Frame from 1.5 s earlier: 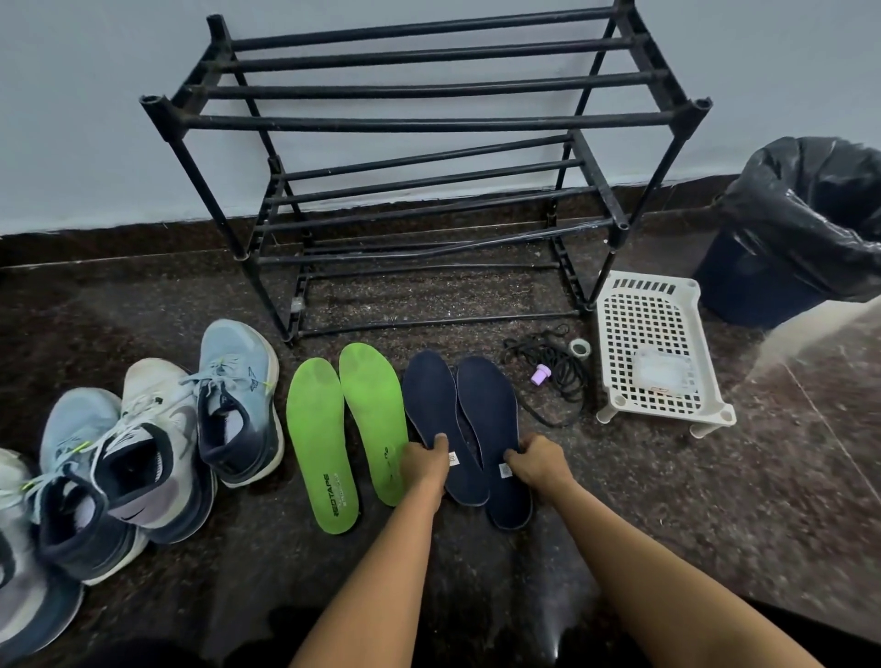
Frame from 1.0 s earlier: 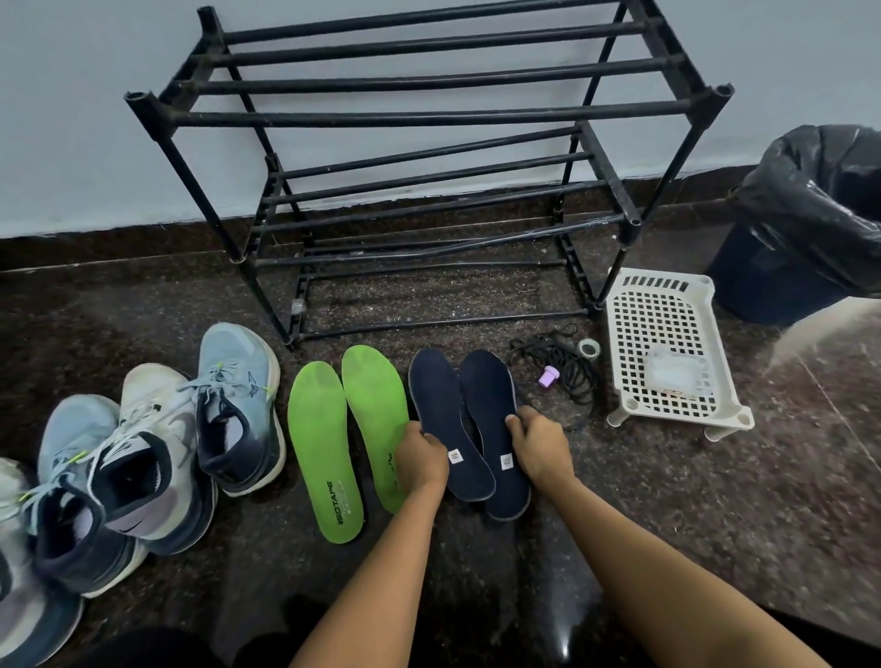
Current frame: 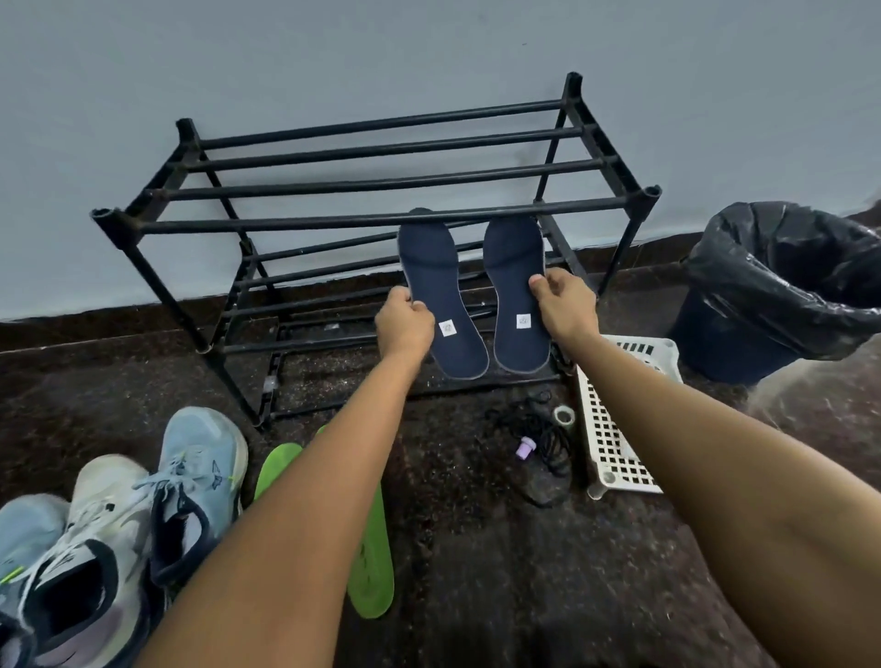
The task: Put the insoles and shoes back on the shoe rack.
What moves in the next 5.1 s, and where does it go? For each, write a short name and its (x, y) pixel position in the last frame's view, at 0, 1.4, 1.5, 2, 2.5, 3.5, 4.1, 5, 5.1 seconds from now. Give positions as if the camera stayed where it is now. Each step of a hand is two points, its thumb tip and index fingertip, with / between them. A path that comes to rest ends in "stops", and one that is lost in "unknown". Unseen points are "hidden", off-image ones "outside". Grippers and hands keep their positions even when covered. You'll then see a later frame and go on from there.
navy insole (left): (439, 292) (460, 264) (461, 265) (450, 271) stops
navy insole (right): (518, 292) (513, 262) (513, 262) (501, 247) stops
green insole (left): (275, 468) (275, 468) (275, 468) (275, 468) (275, 468) (264, 458) (273, 294) (284, 292) (284, 292)
green insole (right): (372, 551) (372, 551) (372, 551) (372, 551) (372, 551) (325, 452) (330, 288) (342, 288) (342, 288)
left hand: (408, 304)/(416, 304) (435, 268)/(435, 276) (434, 268)/(434, 277) (393, 267)/(390, 276) (298, 467)/(284, 469) (262, 501)/(261, 487) (253, 322)/(265, 325) (259, 300)/(267, 306) (262, 298)/(268, 308)
right hand: (538, 274)/(535, 293) (522, 252)/(537, 254) (523, 251)/(537, 253) (500, 245)/(505, 243) (375, 446)/(387, 440) (359, 472)/(358, 462) (367, 295)/(365, 297) (359, 288)/(367, 294) (359, 287)/(368, 296)

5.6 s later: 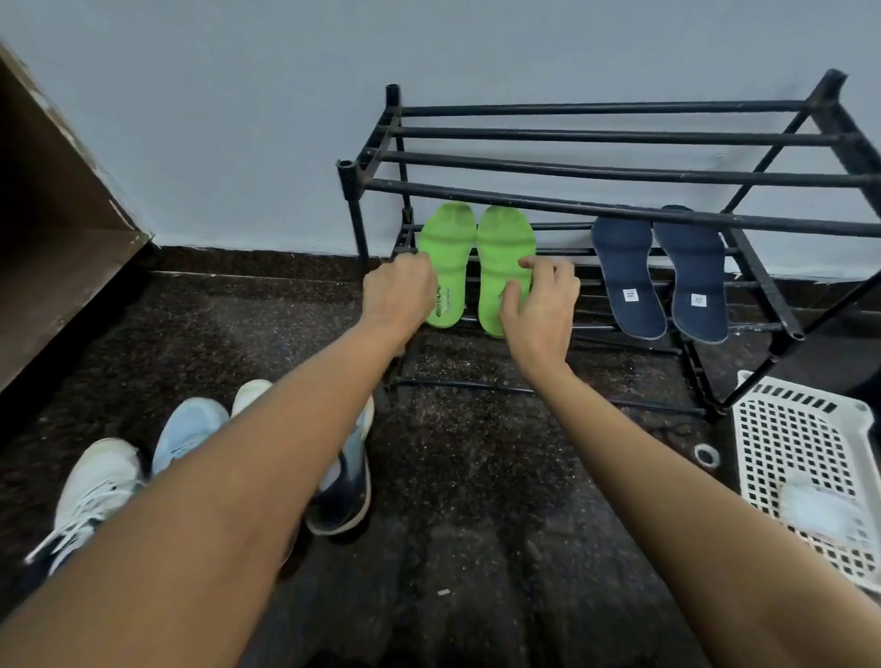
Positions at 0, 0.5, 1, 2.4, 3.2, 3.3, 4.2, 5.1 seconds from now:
light blue sneaker (left): (187, 434) (187, 434) (179, 486) (90, 7) (450, 56) (451, 71) (441, 93) (438, 116)
light blue sneaker (right): (344, 475) (344, 475) (315, 438) outside (558, 60) (555, 74) (540, 83) (536, 96)
left hand: (420, 264)/(416, 272) (274, 423)/(265, 424) (205, 570)/(176, 554) outside/(7, 28) (458, 78)/(462, 56) (461, 103)/(466, 75) (435, 112)/(453, 74) (138, 446)/(120, 422)
right hand: (518, 280)/(526, 264) (356, 451)/(354, 422) (305, 523)/(314, 488) (150, 53)/(158, 28) (565, 83)/(550, 65) (564, 97)/(547, 82) (529, 113)/(527, 83) (172, 457)/(185, 414)

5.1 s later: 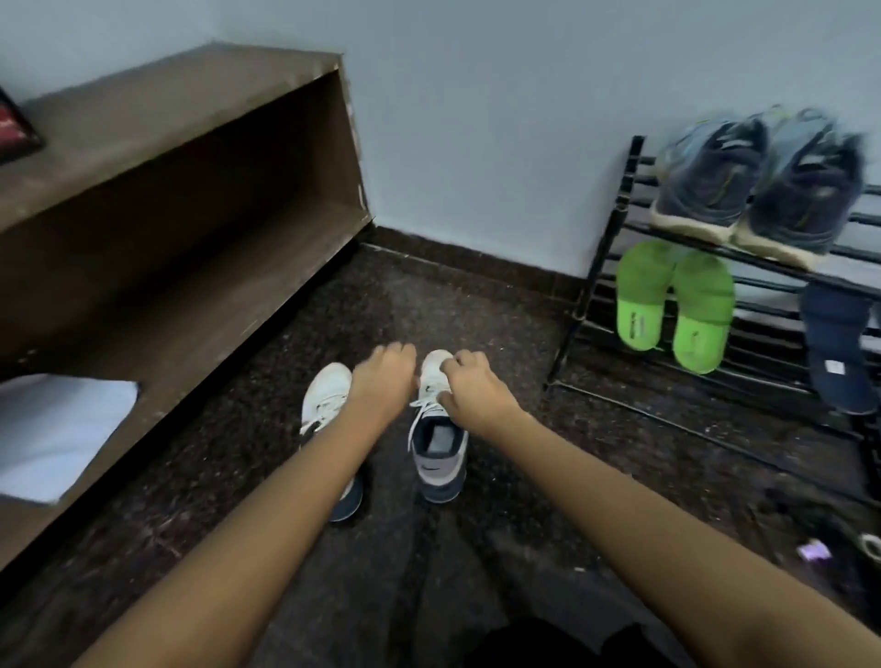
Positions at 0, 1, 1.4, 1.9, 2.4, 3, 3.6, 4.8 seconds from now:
white Nike sneaker (left): (328, 420) (336, 432) (382, 365) (441, 224) outside outside outside outside
white Nike sneaker (right): (438, 427) (437, 418) (450, 364) (533, 228) outside outside outside outside
left hand: (417, 377)/(405, 357) (344, 468)/(348, 448) (402, 396)/(392, 395) (453, 270)/(446, 262) outside outside outside outside
right hand: (442, 391)/(448, 364) (430, 465)/(432, 446) (444, 408)/(442, 393) (500, 267)/(516, 269) (880, 21)/outside outside outside outside

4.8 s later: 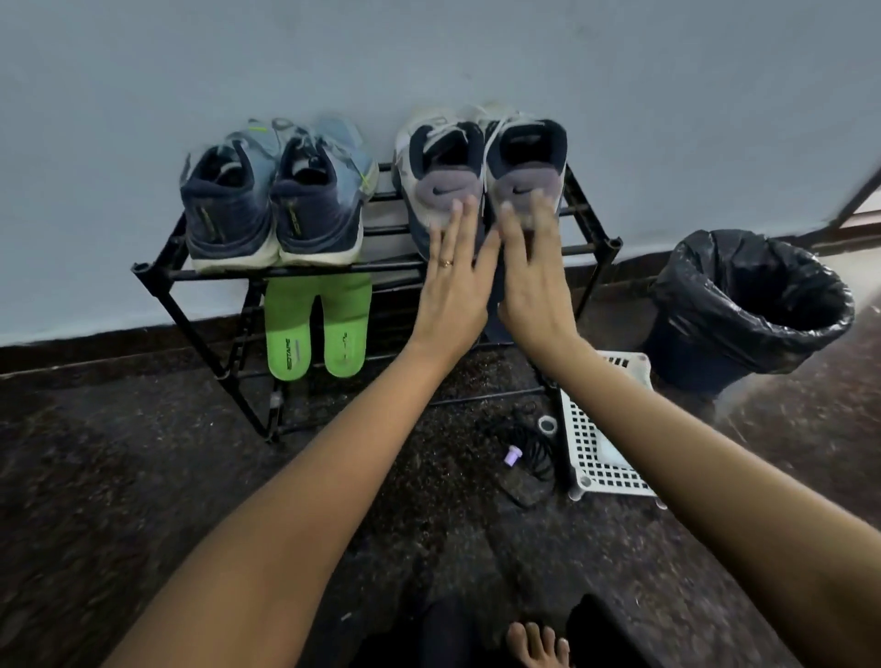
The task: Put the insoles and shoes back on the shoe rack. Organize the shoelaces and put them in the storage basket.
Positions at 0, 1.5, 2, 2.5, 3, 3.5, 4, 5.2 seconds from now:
white Nike sneaker (left): (440, 179) (447, 202) stops
white Nike sneaker (right): (524, 172) (524, 214) stops
black shoelace: (520, 461) (479, 442) (463, 415) (430, 432) (422, 437) (405, 436) (425, 446) (428, 458)
left hand: (465, 275)/(487, 219) (448, 432)/(458, 448) (435, 421)/(451, 430) (420, 414)/(437, 415) (405, 418)/(423, 442) (386, 400)/(405, 409) (414, 416)/(428, 446) (425, 426)/(418, 469)
right hand: (507, 257)/(515, 205) (485, 460)/(482, 459) (477, 423)/(476, 434) (438, 449)/(435, 466) (427, 442)/(420, 457) (418, 463)/(412, 481) (426, 449)/(420, 471) (425, 461)/(411, 477)

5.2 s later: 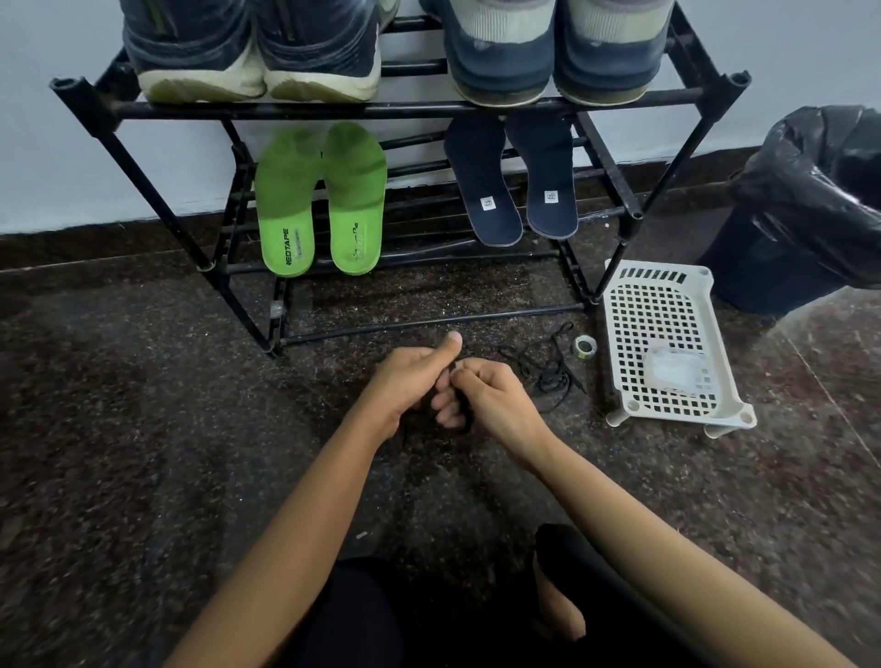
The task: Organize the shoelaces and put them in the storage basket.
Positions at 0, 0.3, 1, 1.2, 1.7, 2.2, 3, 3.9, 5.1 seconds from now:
black shoelace: (452, 375) (430, 363) (407, 369) (426, 357) (434, 393) (464, 369) (455, 362) outside (499, 3)
left hand: (458, 331)/(448, 381) (415, 307)/(419, 312) (405, 334)/(428, 344) (422, 335)/(440, 339) (439, 327)/(446, 358) (445, 309)/(463, 334) (428, 248)/(458, 250) (458, 116)/(511, 185) unknown
right hand: (456, 373)/(440, 389) (460, 415)/(448, 435) (453, 372)/(443, 337) (433, 365)/(423, 312) (454, 371)/(422, 315) (467, 358)/(458, 352) (453, 332)/(440, 340) unknown

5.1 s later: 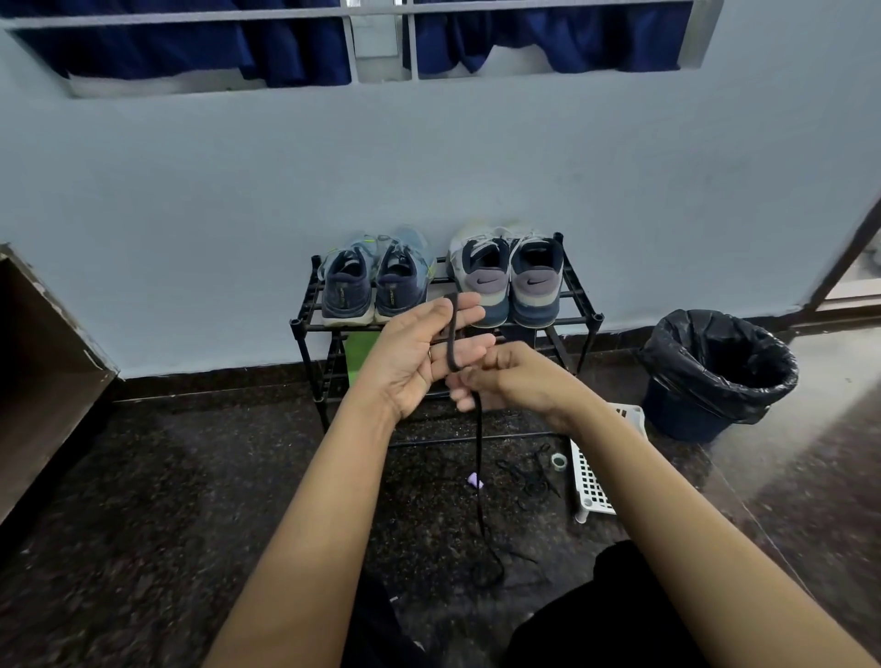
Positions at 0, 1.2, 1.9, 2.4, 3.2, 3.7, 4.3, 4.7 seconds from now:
black shoelace: (461, 369) (473, 325) (445, 361) (447, 391) (457, 370) (456, 372) (435, 344) (419, 322)
left hand: (452, 303)/(475, 303) (465, 329)/(486, 344) (453, 323)/(470, 334) (458, 347)/(474, 349) (457, 338)/(482, 348) (455, 337)/(482, 342) (411, 295)/(437, 289) (388, 287)/(415, 278)
right hand: (464, 379)/(454, 386) (495, 232)/(485, 235) (458, 331)/(445, 311) (446, 360)/(440, 360) (437, 305)/(475, 332) (433, 303)/(468, 332) (441, 375)/(447, 390) (433, 354)/(429, 370)

